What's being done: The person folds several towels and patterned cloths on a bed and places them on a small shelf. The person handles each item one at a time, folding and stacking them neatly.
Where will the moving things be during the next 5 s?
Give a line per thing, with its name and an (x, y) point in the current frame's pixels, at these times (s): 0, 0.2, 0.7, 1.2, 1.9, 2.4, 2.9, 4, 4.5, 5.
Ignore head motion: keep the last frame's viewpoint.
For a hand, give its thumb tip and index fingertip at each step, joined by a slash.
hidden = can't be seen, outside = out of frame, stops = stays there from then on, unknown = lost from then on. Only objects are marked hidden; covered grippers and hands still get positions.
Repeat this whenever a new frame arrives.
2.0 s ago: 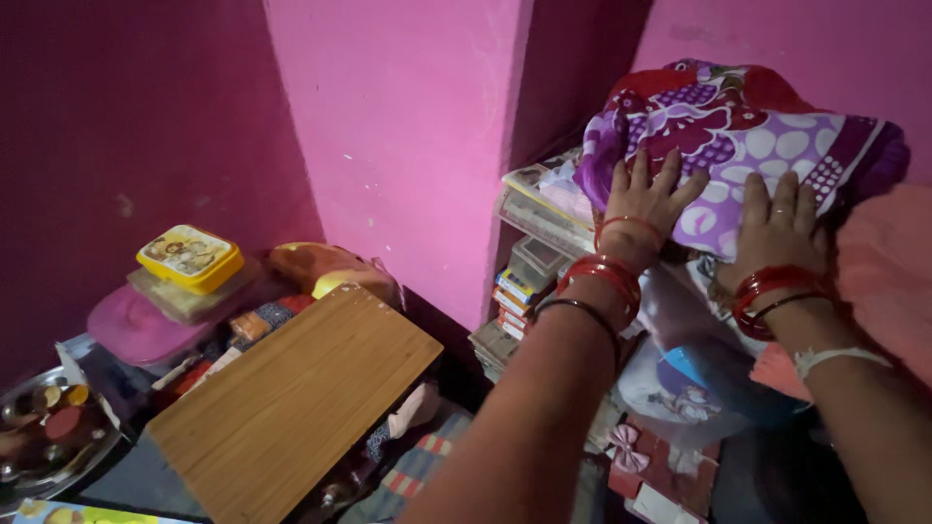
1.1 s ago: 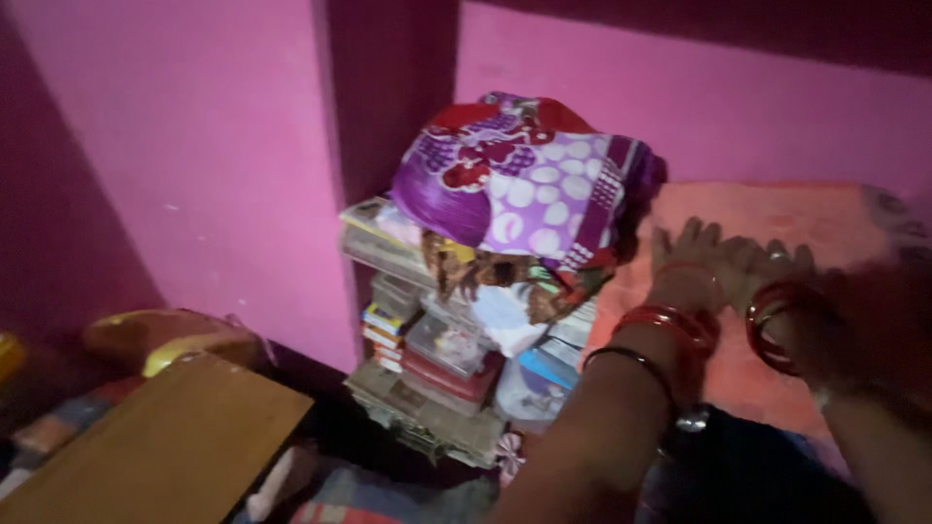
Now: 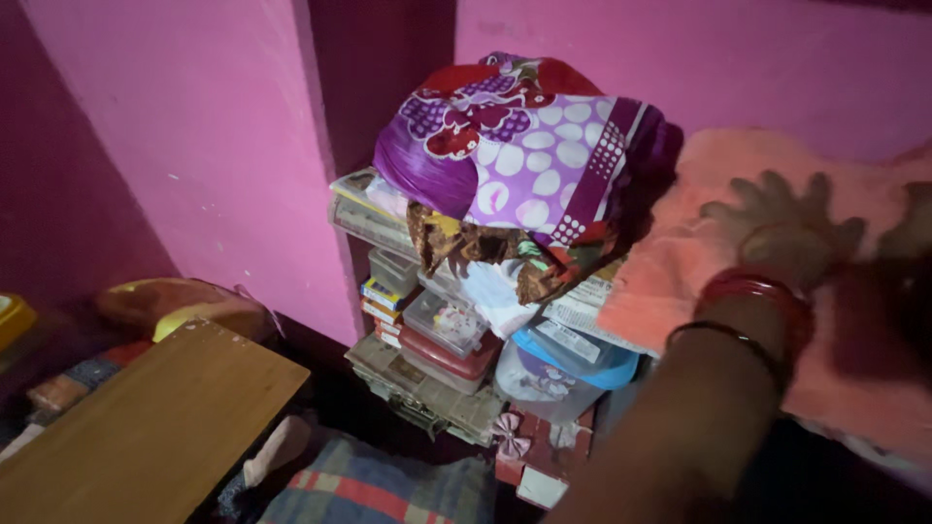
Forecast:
purple and red floral cloth: (517, 146) (517, 146) (517, 146) (517, 146) (517, 146) (511, 127) (506, 133) (544, 159) (548, 168) (541, 168)
orange towel: (794, 284) (800, 288) (788, 305) (775, 308) (745, 266) stops
left hand: (861, 221)/(813, 178) (867, 250)/(828, 190) (868, 230)/(826, 195) (815, 222)/(774, 187) (742, 176)/(757, 106) (612, 142)/(600, 86) (590, 76)/(558, 30) (571, 117)/(563, 85) (570, 150)/(549, 111) (556, 156)/(546, 88)
right hand: (778, 248)/(794, 207) (727, 260)/(753, 205) (716, 235)/(761, 197) (713, 265)/(721, 208) (767, 190)/(786, 168) (639, 165)/(650, 127) (608, 93)/(621, 66) (589, 150)/(602, 118) (586, 149)/(604, 139) (560, 117)/(569, 92)

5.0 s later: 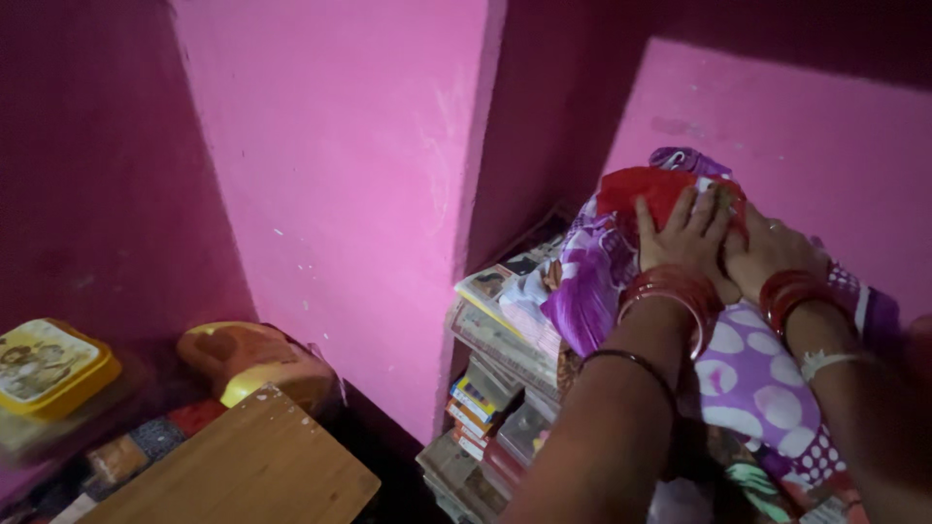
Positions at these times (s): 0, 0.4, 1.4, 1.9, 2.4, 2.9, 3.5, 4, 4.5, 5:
purple and red floral cloth: (709, 298) (713, 295) (718, 310) (712, 313) (712, 288) (706, 282) (708, 280) (706, 280) (721, 274) (721, 279)
left hand: (731, 287)/(726, 202) (731, 229)/(732, 193) (700, 237)/(645, 229) (709, 228)/(657, 211) (686, 231)/(620, 192) (675, 265)/(708, 240) (695, 416)/(715, 312) (665, 416)/(725, 322) (708, 324)/(745, 294) (714, 349)/(744, 325)
right hand: (732, 235)/(741, 203) (736, 232)/(749, 201) (762, 237)/(779, 261) (760, 240)/(768, 281) (771, 248)/(797, 242) (766, 282)/(769, 265) (695, 362)/(735, 290) (681, 435)/(747, 314) (730, 424)/(778, 295) (747, 419)/(765, 326)

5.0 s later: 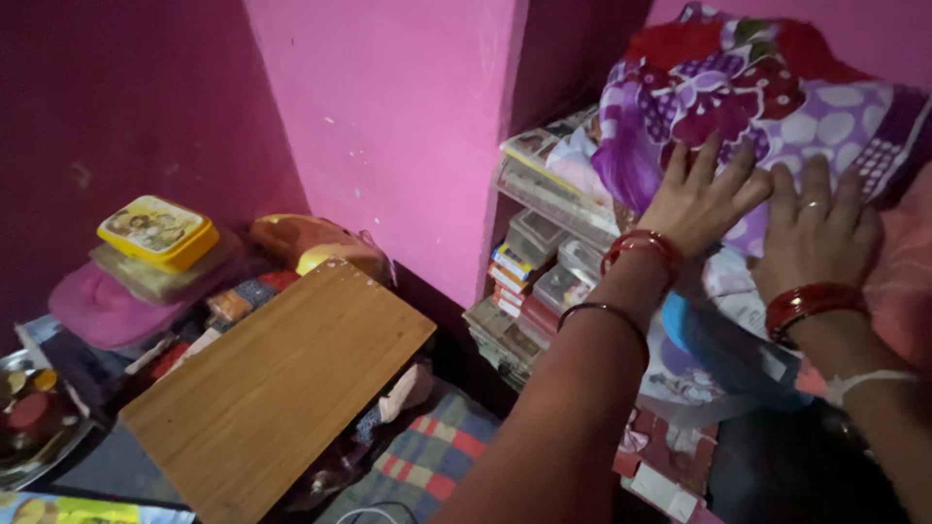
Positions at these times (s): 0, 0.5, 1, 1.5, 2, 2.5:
purple and red floral cloth: (753, 116) (766, 117) (771, 109) (771, 113) (766, 98) (754, 121)
left hand: (740, 188)/(769, 158) (725, 222)/(775, 143) (750, 157)/(775, 135) (714, 215)/(768, 155) (749, 195)/(771, 125) (736, 139)/(688, 98)
right hand: (764, 251)/(789, 160) (746, 272)/(787, 148) (763, 242)/(793, 144) (758, 251)/(787, 159) (742, 214)/(773, 139) (756, 147)/(795, 104)

